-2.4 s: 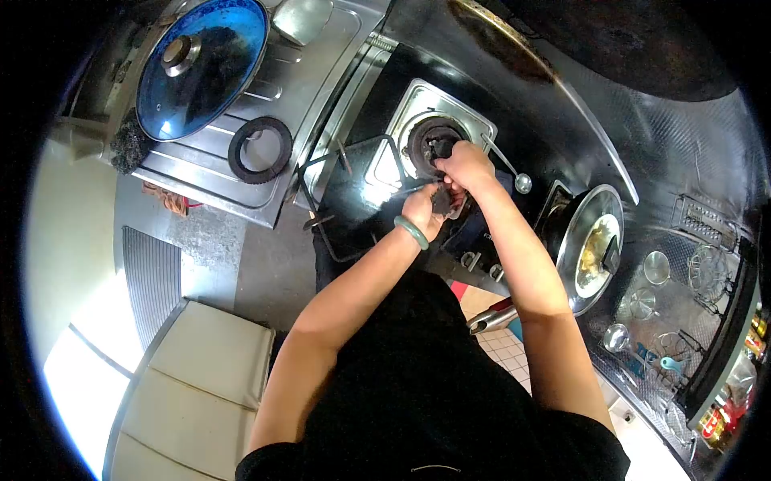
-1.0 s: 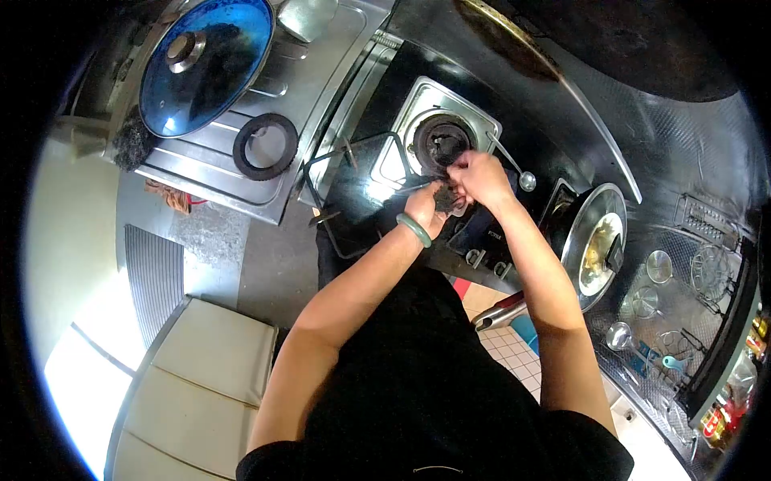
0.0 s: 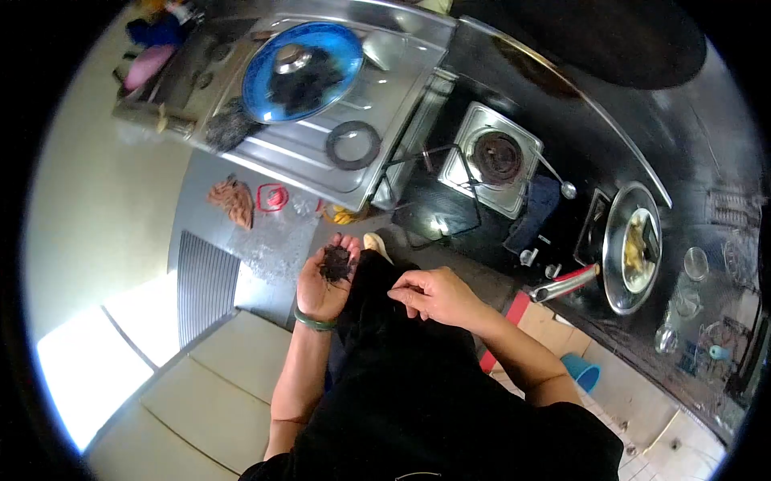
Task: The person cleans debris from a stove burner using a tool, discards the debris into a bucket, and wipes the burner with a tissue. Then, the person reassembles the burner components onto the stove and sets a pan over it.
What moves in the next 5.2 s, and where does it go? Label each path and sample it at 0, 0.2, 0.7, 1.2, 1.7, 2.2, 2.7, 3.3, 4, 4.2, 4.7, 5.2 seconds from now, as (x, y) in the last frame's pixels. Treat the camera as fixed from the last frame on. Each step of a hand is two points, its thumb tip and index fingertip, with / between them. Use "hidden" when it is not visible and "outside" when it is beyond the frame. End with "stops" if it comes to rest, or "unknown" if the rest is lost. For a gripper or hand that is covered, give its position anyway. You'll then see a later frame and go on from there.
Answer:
clump of dark burnt debris: (336, 263) (282, 278) (174, 251) (162, 185) (185, 143) (165, 174) (183, 166) hidden hidden hidden hidden hidden
red plastic bucket: hidden hidden (227, 111) (227, 111) (227, 111) (221, 100) (216, 125) (212, 150) stops
white tissue: hidden hidden hidden hidden hidden hidden hidden hidden (199, 159) (202, 145) (176, 156) (143, 177)
left hand: (321, 249)/(338, 238) (265, 272)/(274, 256) (166, 248)/(170, 235) (160, 181)/(162, 174) (181, 143)/(184, 135) (163, 173)/(167, 167) (181, 164)/(184, 157) (212, 163)/(215, 152) (178, 160)/(192, 149) (180, 163)/(195, 154) (168, 157)/(175, 157) (135, 178)/(136, 178)
right hand: (395, 294)/(398, 296) (354, 304)/(361, 304) (225, 238)/(233, 241) (202, 131)/(214, 117) (192, 162)/(201, 153) (225, 109)/(224, 111) (220, 147)/(218, 150) (212, 152)/(218, 149) (199, 162)/(202, 160) (201, 150)/(204, 149) (176, 149)/(180, 153) (149, 166)/(152, 169)

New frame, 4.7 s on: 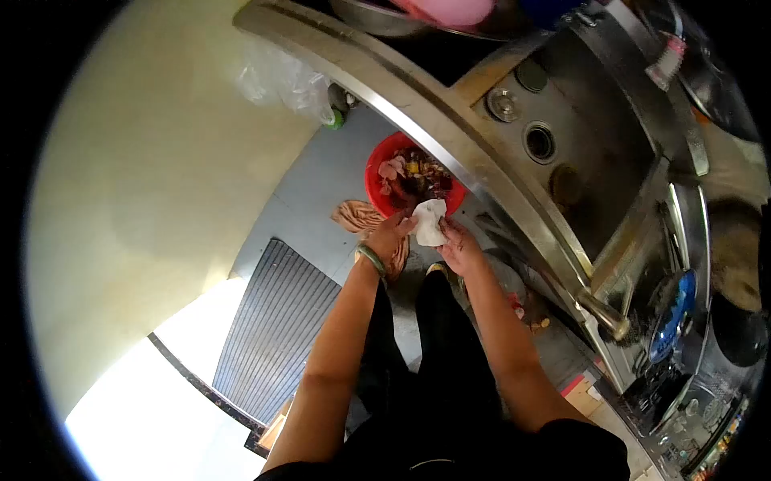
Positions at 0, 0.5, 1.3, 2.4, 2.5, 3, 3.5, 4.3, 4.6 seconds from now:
white tissue: (429, 222) (495, 345) (615, 421) (670, 365) (672, 360) (663, 361) (667, 355) (668, 353) (673, 369)
left hand: (411, 217)/(411, 212) (472, 340)/(466, 335) (614, 423)/(613, 419) (654, 393)/(657, 388) stops
right hand: (444, 218)/(431, 216) (532, 341)/(512, 331) (617, 425)/(612, 424) (670, 369)/(673, 365) (671, 363)/(673, 358) (665, 363)/(662, 363) (667, 358)/(668, 355) (667, 356)/(669, 353) (672, 372)/(675, 369)

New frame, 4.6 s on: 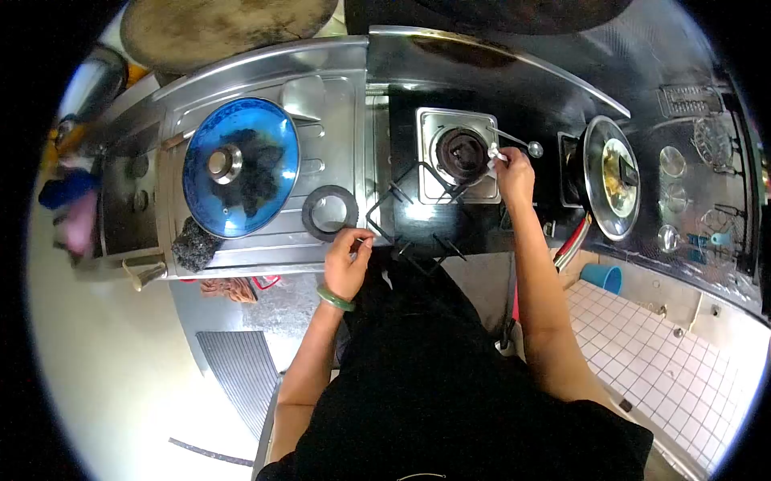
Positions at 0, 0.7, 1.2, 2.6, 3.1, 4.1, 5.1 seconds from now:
white tissue: (495, 154) (472, 190) (470, 193) (468, 189) (470, 185) (483, 185) (467, 188)
black square burner grate: (419, 218) (419, 218) (419, 218) (388, 220) (374, 237) (363, 239) (366, 236)
left hand: (368, 241)/(368, 236) (380, 250)/(380, 246) (403, 249)/(401, 239) (357, 248)/(359, 240) (344, 262)/(345, 257) (328, 265)/(328, 259) (335, 260)/(336, 253)
right hand: (498, 160)/(502, 151) (476, 191)/(479, 182) (478, 186)/(483, 184) (460, 188)/(476, 189) (463, 186)/(476, 185) (486, 185)/(493, 181) (469, 186)/(473, 185)

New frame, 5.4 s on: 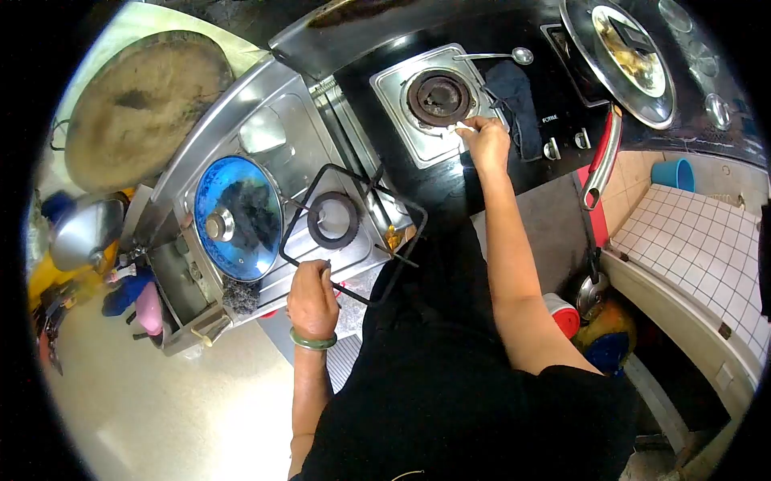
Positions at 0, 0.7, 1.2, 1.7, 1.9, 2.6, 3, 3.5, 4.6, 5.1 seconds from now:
white tissue: (461, 130) (462, 132) (459, 129) (479, 118) (489, 113) (467, 125) (459, 133) (483, 115) (415, 141) (429, 157)
black square burner grate: (353, 234) (352, 234) (354, 232) (352, 239) (353, 240) (359, 242) (360, 241) (363, 238) (342, 251) (349, 251)
right hand: (459, 130)/(471, 123) (466, 140)/(470, 131) (456, 135)/(471, 123) (477, 121)/(487, 119) (490, 114)/(500, 115) (455, 136)/(463, 126) (459, 137)/(462, 132) (487, 120)/(490, 112) (422, 145)/(417, 136) (439, 160)/(430, 157)

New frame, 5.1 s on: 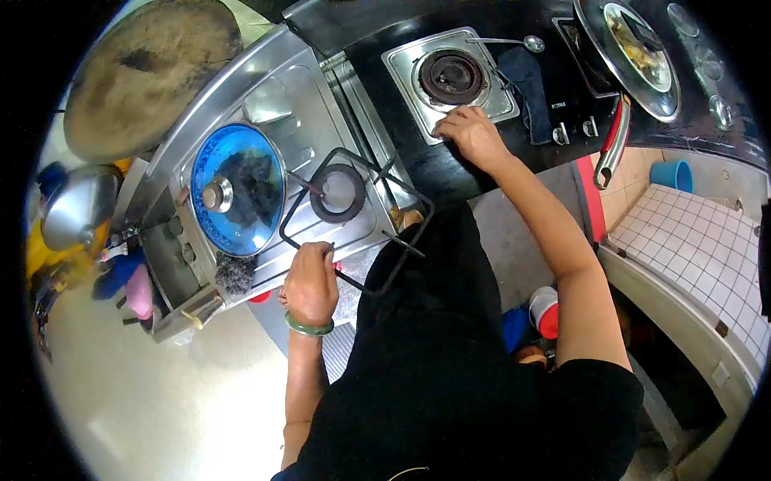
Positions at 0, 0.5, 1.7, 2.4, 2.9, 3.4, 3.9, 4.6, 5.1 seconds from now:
white tissue: (441, 132) (478, 112) (440, 140) (426, 132) (472, 126) (521, 157) (553, 187) (562, 193) (568, 200)
black square burner grate: (357, 221) (362, 220) (356, 223) (365, 226) (376, 229) (438, 159) (453, 83) (459, 80) (452, 79)
left hand: (330, 256)/(327, 250) (335, 255)/(332, 248) (330, 255)/(329, 250) (335, 257)/(334, 251) (350, 260)/(346, 254) (410, 193)/(403, 188) (448, 105)/(440, 104) (427, 102)/(422, 97) (411, 84)/(410, 80)
right hand: (451, 135)/(442, 132) (489, 117)/(482, 109) (444, 150)/(438, 132) (435, 137)/(433, 134) (472, 121)/(464, 118) (523, 150)/(519, 154) (555, 179)/(552, 178) (562, 184)/(560, 183) (569, 193)/(567, 194)

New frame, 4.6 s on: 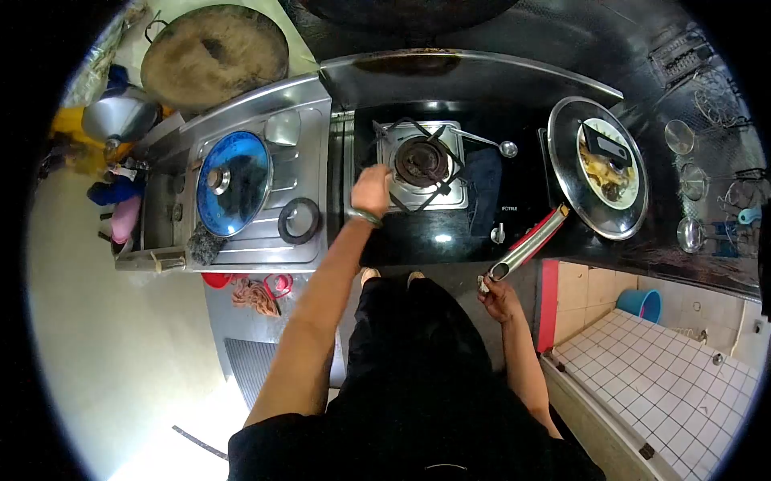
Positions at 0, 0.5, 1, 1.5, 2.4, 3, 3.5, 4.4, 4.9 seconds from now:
white tissue: (484, 285) (491, 294) (468, 286) (344, 304) hidden hidden hidden hidden hidden
dark metal burner ring: (299, 220) (299, 220) (299, 220) (299, 220) (299, 220) (299, 220) (299, 220) (307, 244) (306, 262)
left hand: (389, 176)/(387, 170) (386, 158)/(388, 154) (383, 172)/(374, 158) (281, 343)/(280, 337) (181, 377)/(188, 358) (197, 333)/(200, 329) (258, 279)/(263, 271) (274, 235)/(278, 228) (274, 254)/(285, 248)
right hand: (486, 277)/(487, 277) (493, 287)/(492, 288) (471, 279)/(471, 283) (341, 301)/(342, 302) (188, 279)/(194, 278) (244, 302)/(253, 307) (332, 285)/(333, 288) (322, 240)/(319, 239) (334, 254)/(320, 254)

